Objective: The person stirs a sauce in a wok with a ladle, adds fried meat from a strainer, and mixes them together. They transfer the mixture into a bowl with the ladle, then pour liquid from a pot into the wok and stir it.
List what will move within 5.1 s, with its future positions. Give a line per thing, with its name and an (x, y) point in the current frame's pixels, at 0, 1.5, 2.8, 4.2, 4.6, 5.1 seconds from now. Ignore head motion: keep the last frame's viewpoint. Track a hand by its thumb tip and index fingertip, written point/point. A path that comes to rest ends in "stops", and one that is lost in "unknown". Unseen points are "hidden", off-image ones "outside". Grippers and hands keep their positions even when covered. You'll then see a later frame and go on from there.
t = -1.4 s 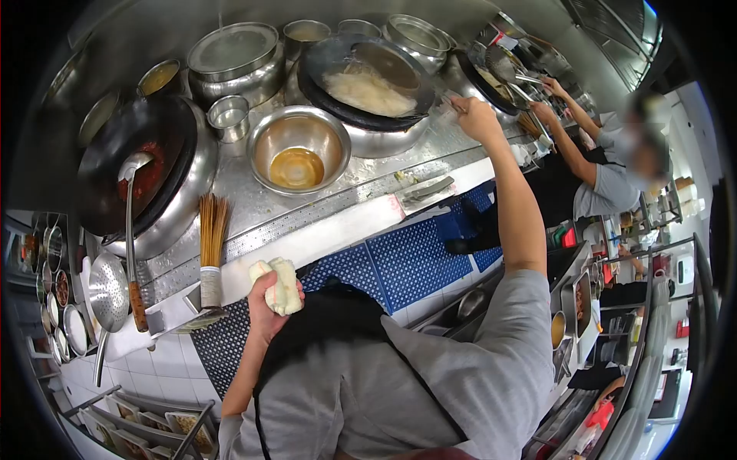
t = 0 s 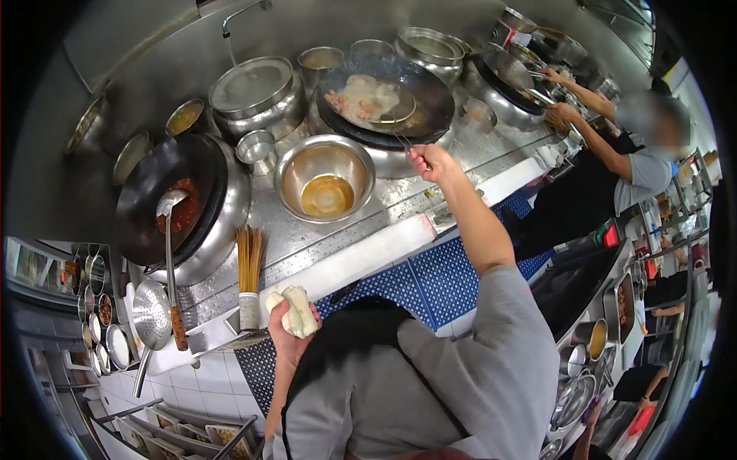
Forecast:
folded white cloth: (296, 312) (302, 314) (308, 305) (304, 307) (296, 308) (234, 300)
long-handled wire mesh strainer: (389, 108) (393, 119) (398, 125) (394, 87) (382, 89) (401, 91)
left hand: (282, 303)/(304, 296) (303, 309)/(303, 301) (310, 299)/(312, 291) (305, 299)/(305, 290) (297, 302)/(295, 290) (245, 297)/(234, 288)
right hand: (413, 150)/(413, 151) (447, 144)/(445, 152) (449, 119)/(442, 119) (427, 133)/(418, 131) (432, 145)/(420, 141) (449, 148)/(439, 137)

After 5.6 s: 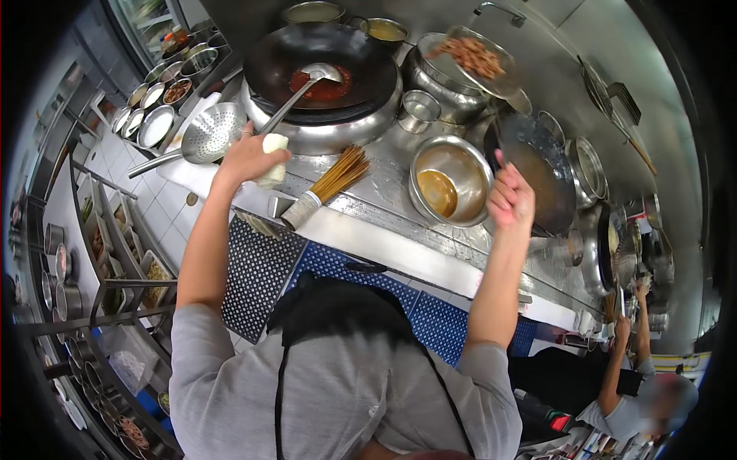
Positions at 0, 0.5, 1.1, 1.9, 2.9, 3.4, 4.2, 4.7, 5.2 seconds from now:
folded white cloth: (273, 160) (267, 163) (267, 155) (268, 163) (292, 141) (300, 150) (188, 160) (181, 159) (174, 167)
long-handled wire mesh strainer: (483, 71) (365, 49) (338, 49) (515, 35) (460, 161) stops
steel ladle with wooden handle: (286, 109) (269, 110) (268, 95) (277, 103) (302, 100) (317, 116) (308, 97) (301, 83) (297, 91)
left hand: (282, 155)/(270, 143) (273, 158)/(261, 152) (275, 144)/(264, 141) (277, 156)/(266, 155) (301, 132)/(300, 135) (294, 127)/(308, 135) (188, 149)/(203, 150) (180, 149)/(197, 148) (174, 158)/(188, 156)
right hand: (511, 166)/(500, 153) (378, 123)/(378, 116) (386, 142)/(391, 132) (540, 106)/(536, 106) (448, 271)/(444, 265) (427, 284)/(408, 272) (293, 130)/(310, 115) (286, 100)/(303, 86) (282, 114)/(302, 96)

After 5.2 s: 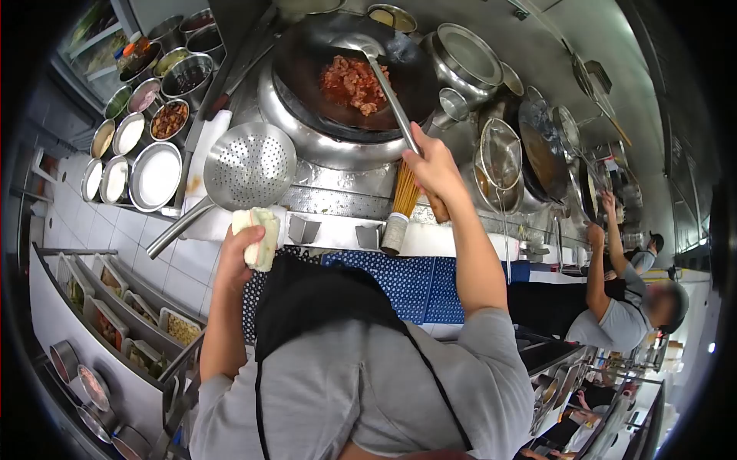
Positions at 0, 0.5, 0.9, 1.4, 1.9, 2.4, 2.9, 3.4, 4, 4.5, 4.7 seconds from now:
folded white cloth: (258, 237) (269, 231) (266, 236) (276, 253) (353, 273) (372, 270) (310, 276) (313, 136) (341, 125) (342, 139) (346, 136)
steel ladle with wooden handle: (402, 121) (392, 123) (407, 122) (393, 119) (413, 138) (418, 143) (405, 115) (376, 134) (398, 172) (407, 156) (408, 162)
left hand: (260, 227)/(267, 214) (271, 223)/(279, 210) (268, 228)/(276, 212) (280, 249)/(286, 236) (356, 284)/(353, 271) (386, 272)/(386, 267) (319, 282)/(311, 273) (301, 107)/(325, 125) (343, 106)/(351, 112) (345, 123)/(347, 126) (349, 117)/(355, 121)
right hand: (409, 155)/(414, 129) (405, 158)/(407, 137) (413, 148)/(418, 129) (405, 149)/(408, 128) (430, 184)/(433, 160) (432, 187)/(435, 164) (413, 145)/(418, 128) (393, 171)/(400, 149) (422, 223)/(417, 198) (416, 190)/(411, 178) (419, 192)/(411, 184)

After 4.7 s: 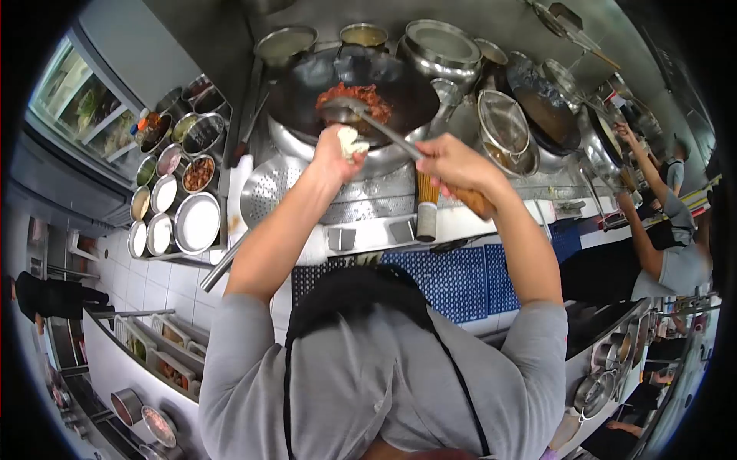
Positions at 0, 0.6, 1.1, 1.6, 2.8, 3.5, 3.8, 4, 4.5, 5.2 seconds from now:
folded white cloth: (350, 143) (347, 156) (340, 138) (340, 141) (321, 199) (338, 214) (343, 205) (328, 199) (350, 138) (344, 150)
steel ladle with wooden handle: (403, 144) (383, 117) (379, 121) (378, 131) (375, 121) (403, 123) (390, 117) (383, 127) (386, 151) (387, 153)
left hand: (347, 126)/(353, 128) (346, 145)/(348, 147) (339, 125)/(342, 130) (340, 125)/(345, 132) (321, 186)/(332, 187) (335, 202)/(346, 203) (341, 193)/(350, 194) (328, 185)/(335, 187) (344, 122)/(350, 126) (337, 133)/(343, 136)
right hand: (420, 165)/(413, 162) (393, 140)/(401, 131) (388, 146)/(394, 132) (393, 161)/(397, 143) (386, 148)/(388, 130) (412, 143)/(412, 130) (398, 137)/(400, 123) (398, 151)/(400, 136) (404, 181)/(407, 161) (403, 178)/(401, 160)

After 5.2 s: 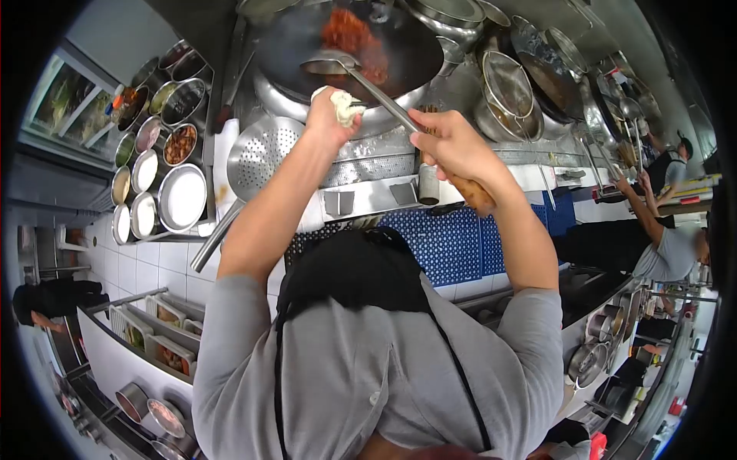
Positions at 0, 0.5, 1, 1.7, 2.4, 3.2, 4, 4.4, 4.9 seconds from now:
folded white cloth: (343, 107) (350, 135) (343, 102) (334, 115) (332, 152) (298, 160) (320, 95) (309, 106) (300, 132)
steel ladle with wooden handle: (397, 112) (415, 105) (408, 79) (384, 78) (385, 87) (367, 78) (350, 104) (341, 98) (343, 91)
black wok with loop handles: (348, 54) (341, 65) (341, 53) (338, 46) (338, 46) (338, 46) (322, 48) (322, 52) (318, 55)
left hand: (335, 89)/(342, 93) (344, 115)/(352, 115) (339, 90)/(344, 92) (329, 94)/(341, 102) (332, 141)/(344, 145) (296, 145)/(307, 147) (314, 75)/(323, 78) (305, 89)/(314, 90) (298, 111)/(303, 111)
right hand: (417, 140)/(412, 119) (439, 130)/(432, 107) (424, 122)/(430, 93) (396, 103)/(397, 82) (396, 117)/(399, 91) (374, 107)/(381, 86) (373, 145)/(383, 118) (348, 132)/(362, 101) (350, 127)/(362, 96)

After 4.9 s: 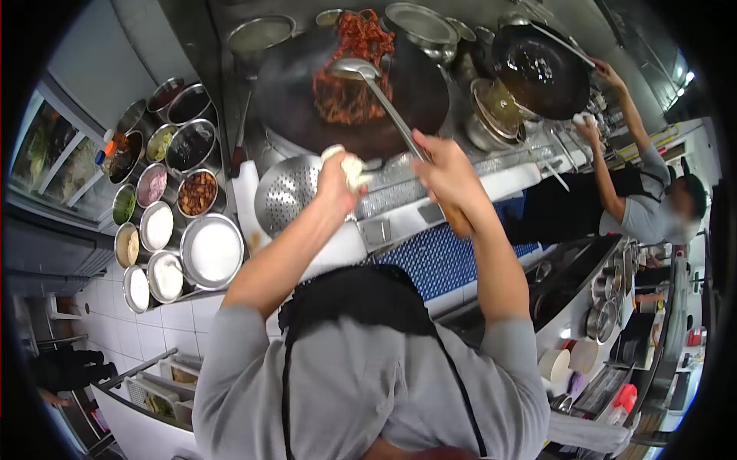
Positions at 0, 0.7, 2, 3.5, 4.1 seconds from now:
folded white cloth: (350, 169) (342, 129) (343, 135) (375, 134) (353, 176)
steel ladle with wooden handle: (403, 130) (374, 118) (410, 135) (447, 104) (415, 110)
black wok with loop handles: (351, 92) (344, 84) (354, 81) (374, 88) (364, 82)
left hand: (346, 149)/(351, 149) (340, 110)/(347, 116) (341, 112)/(349, 121) (369, 121)/(374, 123) (353, 164)/(355, 157)
right hand: (418, 163)/(417, 134) (386, 144)/(389, 124) (424, 177)/(425, 150) (463, 139)/(459, 113) (433, 134)/(426, 109)

